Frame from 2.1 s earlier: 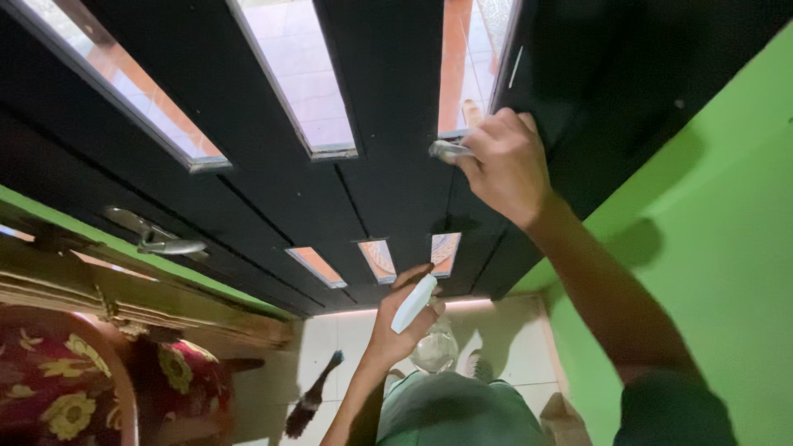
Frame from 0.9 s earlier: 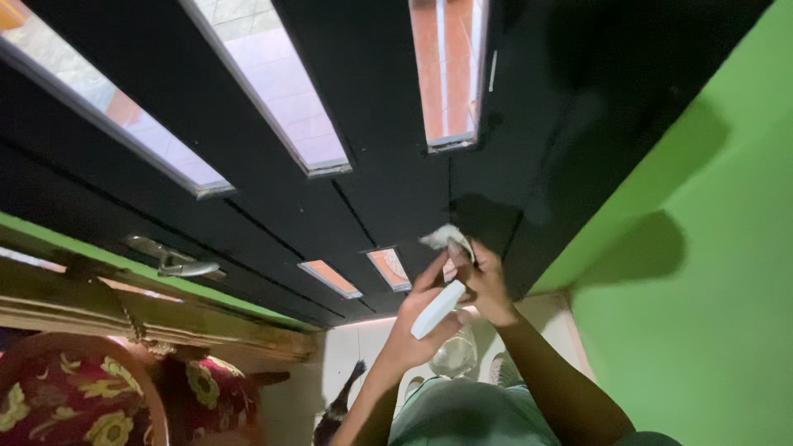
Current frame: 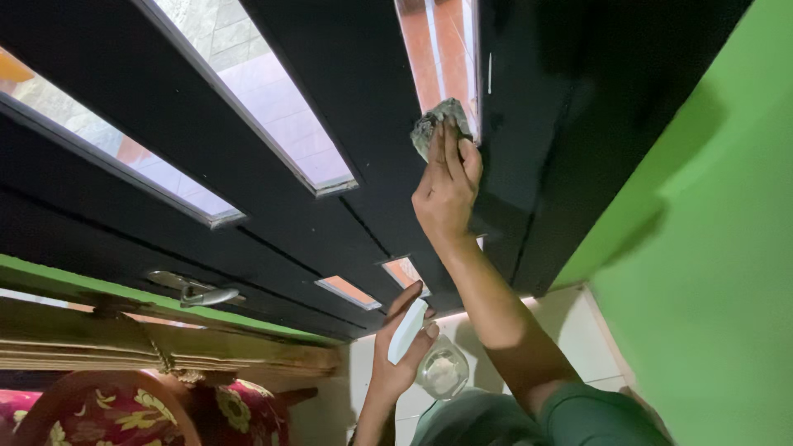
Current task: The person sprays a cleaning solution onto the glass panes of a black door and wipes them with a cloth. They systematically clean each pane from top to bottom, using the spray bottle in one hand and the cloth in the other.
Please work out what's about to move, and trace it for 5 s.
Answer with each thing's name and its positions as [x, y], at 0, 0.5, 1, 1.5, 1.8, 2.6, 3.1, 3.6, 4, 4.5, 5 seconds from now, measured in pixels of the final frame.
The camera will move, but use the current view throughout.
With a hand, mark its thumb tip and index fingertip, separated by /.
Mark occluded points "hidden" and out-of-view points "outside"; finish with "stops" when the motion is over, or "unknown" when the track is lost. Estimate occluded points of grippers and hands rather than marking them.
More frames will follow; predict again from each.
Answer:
clear spray bottle with white trigger head: [429, 351] [425, 351] [424, 350] [423, 354] [423, 352] [421, 357] [423, 368] [428, 362] [435, 365] [434, 359] [434, 355]
gray cleaning cloth: [439, 129] [451, 125] [463, 114] [461, 60] [471, 132] [468, 146] [451, 163] [439, 163] [402, 65] [402, 48] [422, 128]
left hand: [428, 331]/[431, 315] [428, 330]/[428, 312] [428, 330]/[426, 310] [425, 333]/[424, 309] [427, 332]/[425, 309] [421, 342]/[417, 310] [425, 346]/[423, 321] [429, 344]/[424, 311] [439, 346]/[434, 316] [439, 341]/[432, 312] [439, 335]/[434, 307]
right hand: [435, 156]/[440, 124] [454, 139]/[455, 111] [461, 129]/[457, 102] [459, 90]/[455, 66] [477, 144]/[469, 121] [481, 170]/[474, 141] [464, 187]/[455, 160] [450, 178]/[446, 151] [418, 105]/[414, 68] [425, 103]/[422, 64] [438, 147]/[427, 116]

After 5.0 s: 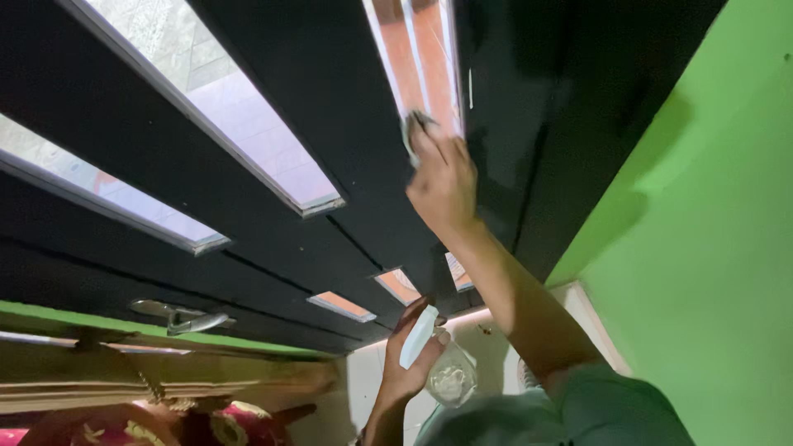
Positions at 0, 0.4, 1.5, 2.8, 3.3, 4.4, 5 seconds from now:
clear spray bottle with white trigger head: [439, 357] [437, 354] [432, 355] [431, 352] [430, 361] [442, 370] [459, 350]
gray cleaning cloth: [416, 133] [447, 139] [421, 99] [419, 115] [423, 63] [431, 215] [448, 277]
left hand: [442, 337]/[435, 309] [439, 334]/[432, 304] [437, 333]/[430, 310] [437, 333]/[431, 309] [434, 341]/[424, 313] [448, 352]/[439, 318] [457, 331]/[458, 303]
right hand: [433, 150]/[420, 120] [457, 142]/[449, 120] [434, 111]/[427, 85] [428, 135]/[413, 111] [453, 100]/[430, 57] [449, 220]/[428, 213] [459, 293]/[449, 280]

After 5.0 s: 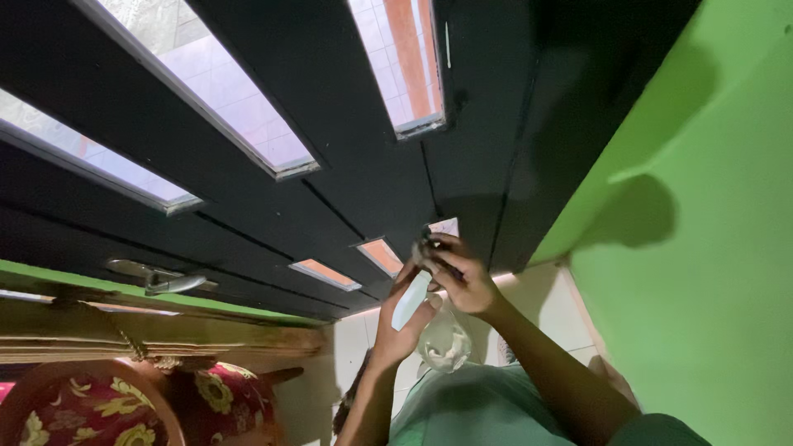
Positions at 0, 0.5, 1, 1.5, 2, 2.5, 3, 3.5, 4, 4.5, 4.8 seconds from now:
clear spray bottle with white trigger head: [431, 325] [424, 317] [423, 309] [409, 311] [402, 314] [398, 317] [401, 316] [401, 319] [411, 316] [409, 318] [419, 318]
gray cleaning cloth: [426, 251] [439, 277] [435, 249] [448, 207] [439, 130] [435, 138] [432, 95] [397, 3] [405, 92] [416, 92] [413, 137]
left hand: [431, 305]/[433, 278] [431, 294]/[429, 276] [423, 284]/[427, 269] [414, 293]/[412, 261] [405, 293]/[400, 263] [403, 296]/[400, 265] [407, 295]/[399, 262] [406, 296]/[398, 264] [418, 297]/[414, 271] [418, 298]/[413, 269] [424, 303]/[423, 275]
right hand: [437, 268]/[428, 256] [442, 275]/[435, 264] [444, 259]/[438, 235] [445, 203]/[445, 186] [432, 121]/[441, 102] [440, 124]/[441, 105] [433, 92]/[431, 71] [418, 47]/[399, 8] [418, 112]/[405, 96] [418, 117]/[421, 107] [415, 152]/[414, 141]

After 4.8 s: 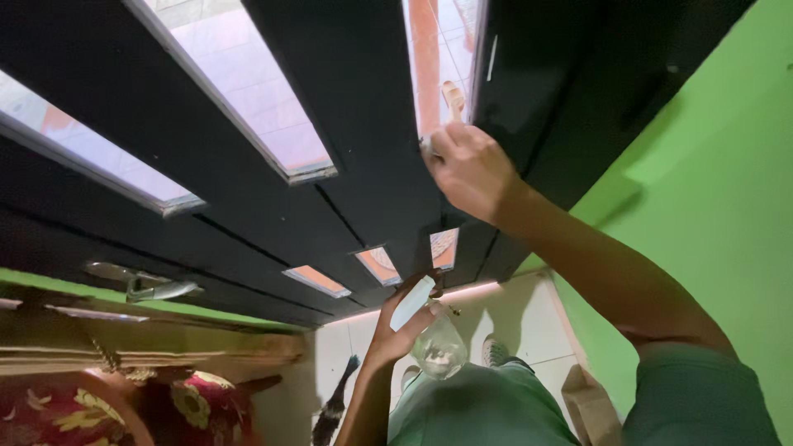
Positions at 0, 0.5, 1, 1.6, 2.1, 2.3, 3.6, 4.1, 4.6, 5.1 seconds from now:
clear spray bottle with white trigger head: [430, 327] [418, 340] [421, 344] [418, 343] [414, 338] stops
gray cleaning cloth: [429, 147] [437, 193] [414, 170] [418, 141] [439, 140] [418, 144] [408, 152] [421, 99] [399, 70] [423, 58]
left hand: [435, 312]/[432, 283] [425, 320]/[419, 291] [422, 324]/[417, 295] [419, 325]/[413, 295] [420, 321]/[414, 290] [420, 318]/[415, 289] [420, 318]/[411, 289] stops
right hand: [431, 162]/[429, 152] [448, 165]/[454, 142] [449, 122]/[448, 118] [457, 104]/[462, 88] [449, 120]/[449, 104] [433, 129]/[428, 115] [425, 115]/[419, 98] [448, 52]/[446, 33] [443, 29]/[427, 0] outside

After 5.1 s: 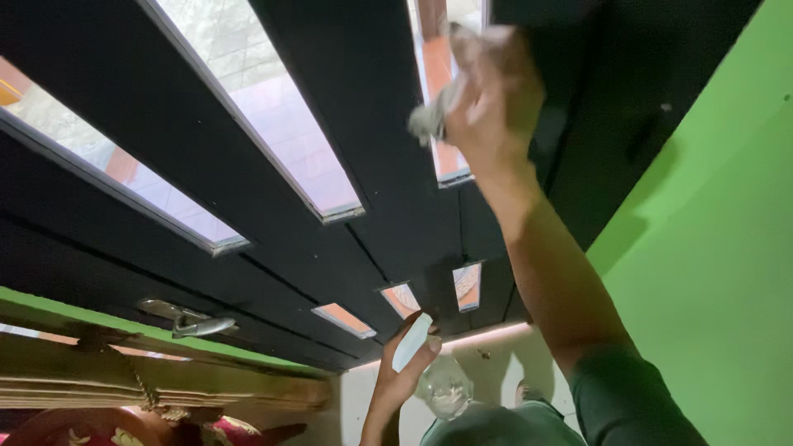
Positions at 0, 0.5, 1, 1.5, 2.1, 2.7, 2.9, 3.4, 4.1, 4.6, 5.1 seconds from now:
clear spray bottle with white trigger head: [431, 363] [431, 362] [430, 364] [436, 369] [439, 370] [457, 369] [456, 369] [428, 390] [416, 428] [422, 431] outside
gray cleaning cloth: [440, 107] [409, 44] [419, 110] [439, 177] [453, 204] [442, 201] [437, 200] [464, 337] [440, 370] [432, 371] [416, 423]
left hand: [438, 342]/[427, 314] [435, 342]/[423, 314] [434, 345]/[427, 315] [444, 351]/[437, 325] [446, 353]/[439, 320] [466, 347]/[456, 318] [463, 347]/[454, 320] [436, 365]/[425, 334] [437, 406]/[435, 388] [429, 404]/[431, 396] outside
right hand: [457, 38]/[453, 24] [461, 1]/outside [441, 69]/[419, 54] [451, 191]/[443, 180] [471, 174]/[470, 165] [450, 168]/[447, 159] [445, 159]/[442, 149] [476, 317]/[468, 306] [456, 369]/[448, 356] [466, 398]/[463, 367] [439, 445]/outside

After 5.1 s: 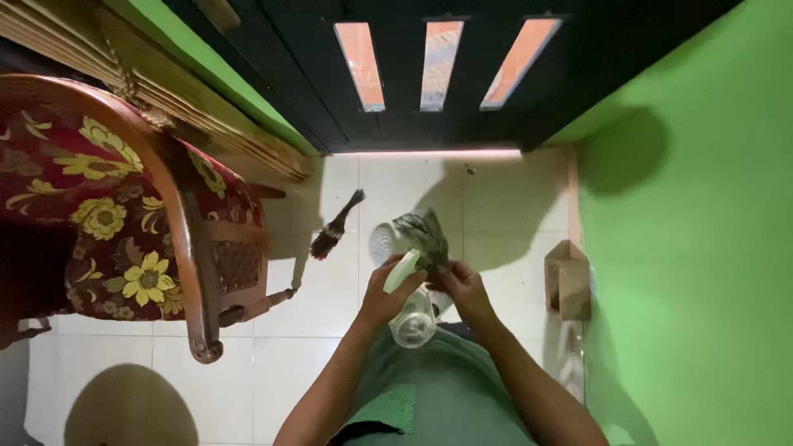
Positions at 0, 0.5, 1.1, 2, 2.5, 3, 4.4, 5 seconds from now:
clear spray bottle with white trigger head: [409, 304] [354, 290] [359, 219] [380, 205] [383, 214] [372, 212] [382, 204] [363, 202]
gray cleaning cloth: [425, 240] [383, 236] [385, 200] [420, 172] [411, 181] [415, 190] [409, 175] [415, 191]
left hand: [422, 273]/[421, 266] [363, 269]/[362, 254] [373, 214]/[378, 204] [393, 204]/[395, 195] [396, 212]/[397, 201] [387, 211]/[391, 197] [396, 199]/[401, 189] [369, 190]/[370, 184]
right hand: [442, 266]/[433, 267] [393, 250]/[395, 244] [387, 204]/[387, 196] [424, 174]/[421, 168] [436, 179]/[433, 169] [435, 181]/[427, 174] [416, 176]/[416, 160] [414, 186]/[413, 173]

